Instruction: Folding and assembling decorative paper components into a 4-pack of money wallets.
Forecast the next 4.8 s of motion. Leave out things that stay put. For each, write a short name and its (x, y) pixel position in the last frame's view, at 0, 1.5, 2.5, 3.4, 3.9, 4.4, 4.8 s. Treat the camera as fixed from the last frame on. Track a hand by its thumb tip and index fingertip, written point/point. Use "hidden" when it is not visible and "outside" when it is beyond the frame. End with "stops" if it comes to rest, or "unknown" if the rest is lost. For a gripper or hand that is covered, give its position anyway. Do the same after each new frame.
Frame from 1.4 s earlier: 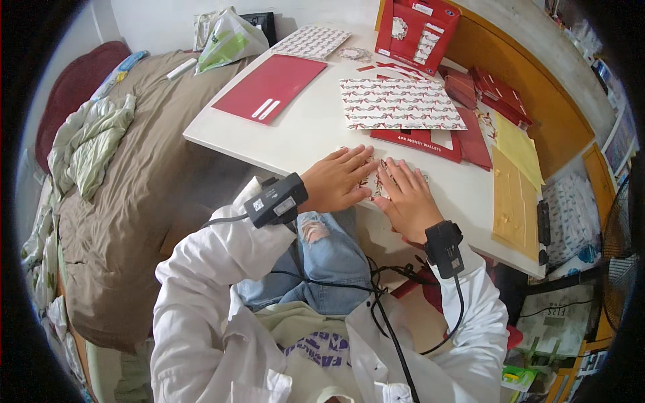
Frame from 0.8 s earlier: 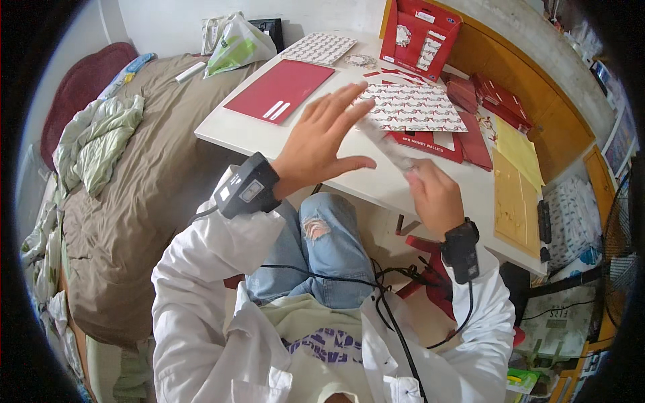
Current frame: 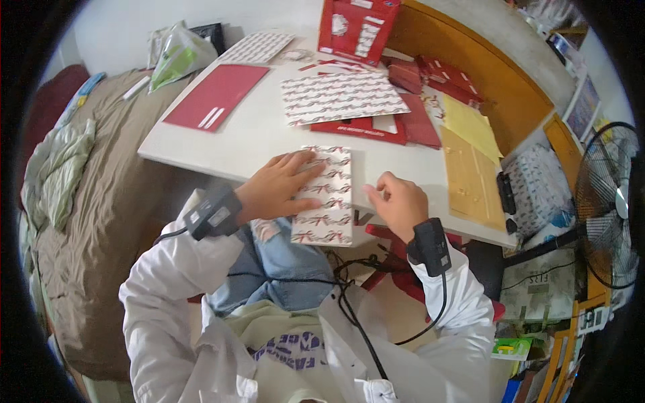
thin adhesive tape strip: hidden hidden hidden (484, 175) (366, 146) (327, 159) (326, 159)
right hand: (371, 186)/(386, 189) (482, 176)/(483, 173) (484, 171)/(484, 170) (484, 171)/(484, 171) (372, 149)/(378, 146) (339, 161)/(341, 160) (339, 164)/(339, 162)

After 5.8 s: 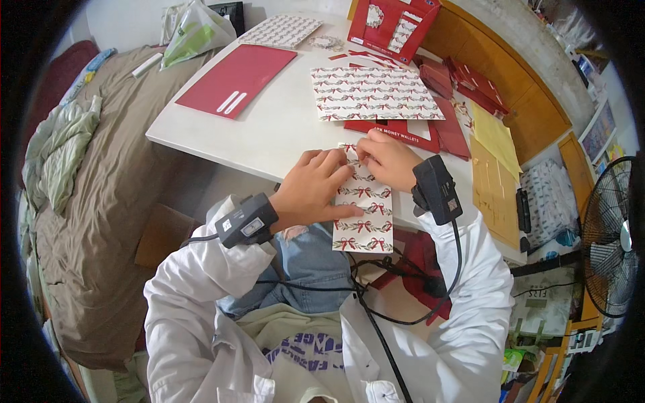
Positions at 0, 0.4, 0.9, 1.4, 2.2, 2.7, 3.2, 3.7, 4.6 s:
left hand: (355, 214)/(350, 173) (356, 214)/(350, 174) (359, 214)/(348, 174) (359, 214)/(350, 174) (355, 216)/(351, 173) (355, 217)/(350, 172) (354, 230)/(349, 183) (357, 226)/(349, 183) (360, 224)/(352, 181)
right hand: (369, 160)/(365, 156) (367, 161)/(364, 157) (367, 161)/(362, 156) (367, 160)/(362, 154) (370, 165)/(363, 157) (418, 86)/(416, 84) (411, 67)/(411, 65) (412, 75)/(413, 74) (400, 80)/(405, 77)

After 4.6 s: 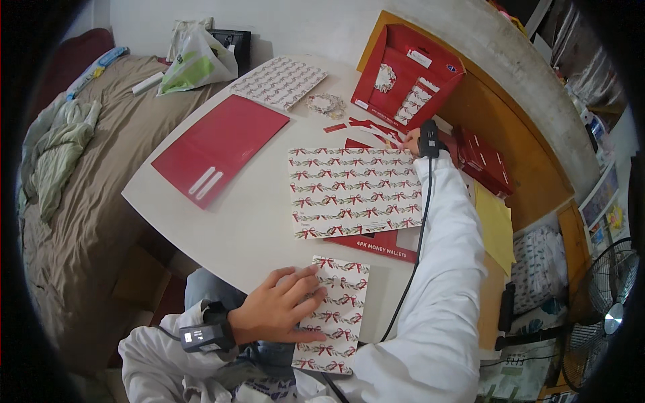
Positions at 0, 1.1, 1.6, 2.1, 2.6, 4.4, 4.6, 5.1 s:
small red greeting label: hidden (408, 166) (425, 138) hidden hidden hidden hidden hidden
left hand: (323, 337)/(321, 295) (321, 325)/(322, 281) (321, 334)/(320, 292) stops
right hand: (398, 148)/(405, 144) (422, 151)/(422, 148) (429, 124)/(427, 121) (425, 132)/(426, 127) (381, 186)/(386, 187) (389, 178)/(391, 177) (392, 173)/(394, 172) (418, 141)/(420, 141)

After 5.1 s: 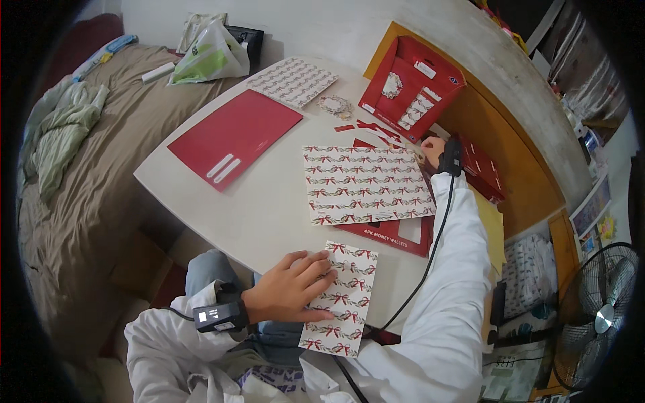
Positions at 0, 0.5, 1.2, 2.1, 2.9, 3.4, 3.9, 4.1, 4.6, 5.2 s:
folded bow-patterned money wallet: (341, 298) (336, 297) (333, 284) (338, 267) (339, 267) (340, 270) (340, 268) (340, 266) (317, 294) (317, 294)
small red greeting label: hidden hidden (416, 207) (372, 275) (341, 251) (340, 252) (342, 251) (339, 252) (347, 254) hidden
left hand: (329, 317)/(331, 274) (328, 316)/(329, 274) (325, 308)/(331, 268) (327, 301)/(332, 264) (329, 304)/(323, 261) (329, 304)/(324, 262) (327, 303)/(328, 262) (327, 302)/(330, 260) (312, 219)/(326, 197) (308, 223)/(318, 214)
right hand: (418, 146)/(420, 146) (421, 150)/(423, 150) (417, 203)/(416, 160) (380, 273)/(386, 259) (349, 248)/(353, 246) (346, 248)/(351, 246) (345, 245)/(366, 246) (337, 248)/(363, 245) (331, 360)/(332, 335) (350, 320)/(349, 312)

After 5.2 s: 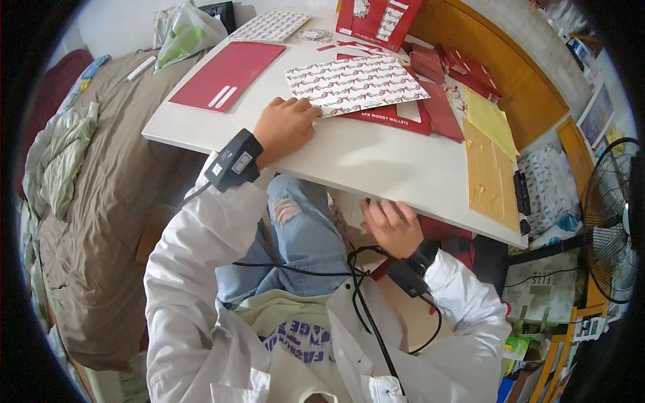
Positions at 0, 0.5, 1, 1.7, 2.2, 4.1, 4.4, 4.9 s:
folded bow-patterned money wallet: (338, 216) (338, 216) hidden hidden (349, 240) (429, 137) (404, 95) (398, 73)
bow-patterned card sheet: (355, 85) (360, 84) (356, 84) (358, 83) (352, 84) (346, 74) (312, 57) (345, 123)
small red greeting label: hidden hidden hidden hidden (326, 240) (413, 117) (397, 74) (392, 58)
left hand: (308, 125)/(316, 115) (305, 121)/(315, 110) (300, 128)/(314, 114) (310, 125)/(321, 113) (309, 128)/(318, 116) (296, 110)/(309, 92) (257, 79)/(266, 54) (265, 164)/(278, 152)
right hand: (371, 219)/(368, 208) (366, 242)/(368, 232) (336, 216)/(337, 208) (353, 234)/(354, 226) (397, 247)/(387, 229) (436, 169)/(430, 151) (424, 89)/(425, 86) (446, 90)/(442, 77)

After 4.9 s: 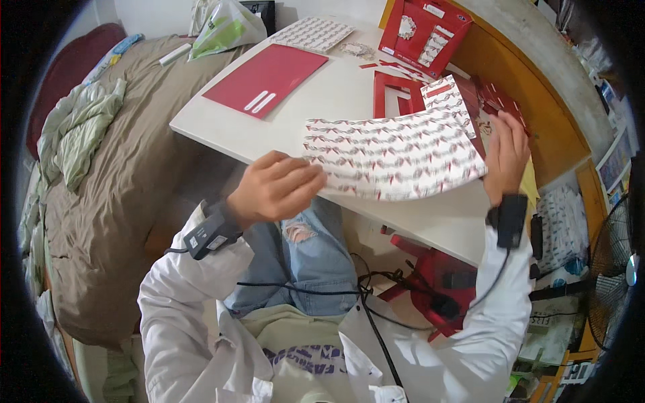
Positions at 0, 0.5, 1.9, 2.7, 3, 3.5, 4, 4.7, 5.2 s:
bow-patterned card sheet: (393, 156) (377, 199) (420, 182) (392, 188) (387, 194) (395, 199) (393, 195) (410, 156) (392, 199)
left hand: (304, 182)/(321, 173) (310, 250)/(335, 231) (368, 197)/(405, 175) (357, 152)/(348, 134) (357, 160)/(355, 154) (369, 222)/(378, 190) (375, 220)/(395, 183) (401, 176)/(416, 129) (389, 195)/(397, 166)
right hand: (488, 133)/(486, 118) (445, 234)/(444, 224) (454, 229)/(450, 205) (442, 194)/(440, 166) (441, 202)/(435, 182) (424, 223)/(419, 201) (393, 220)/(407, 185) (424, 211)/(434, 185) (441, 215)/(449, 218)

